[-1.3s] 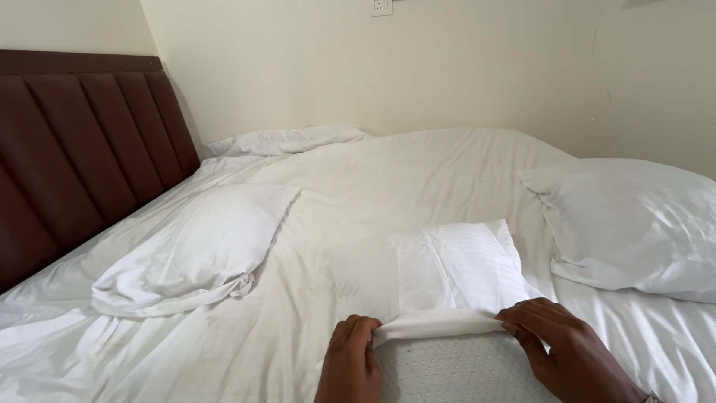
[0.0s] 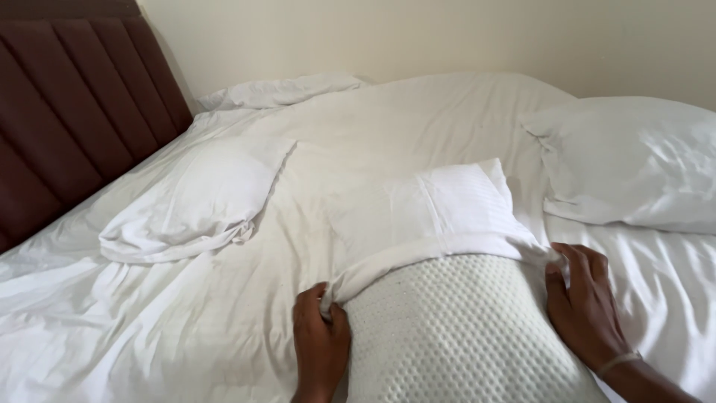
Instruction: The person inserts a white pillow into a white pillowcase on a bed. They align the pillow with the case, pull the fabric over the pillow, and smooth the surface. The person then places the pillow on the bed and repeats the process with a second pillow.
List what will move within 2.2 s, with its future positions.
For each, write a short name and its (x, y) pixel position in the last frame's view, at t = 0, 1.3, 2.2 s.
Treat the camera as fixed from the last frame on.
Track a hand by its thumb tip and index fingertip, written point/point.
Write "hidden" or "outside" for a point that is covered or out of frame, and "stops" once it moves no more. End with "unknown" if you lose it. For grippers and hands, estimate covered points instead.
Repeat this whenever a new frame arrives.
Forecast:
white pillowcase: (431, 222) (434, 236) (430, 228)
white dimple-textured pillow: (459, 330) (458, 319) (456, 316)
left hand: (333, 307)/(323, 290) (333, 291)/(339, 280) (338, 293)/(333, 271)
right hand: (551, 273)/(559, 247) (578, 265)/(562, 264) (565, 266)/(568, 233)

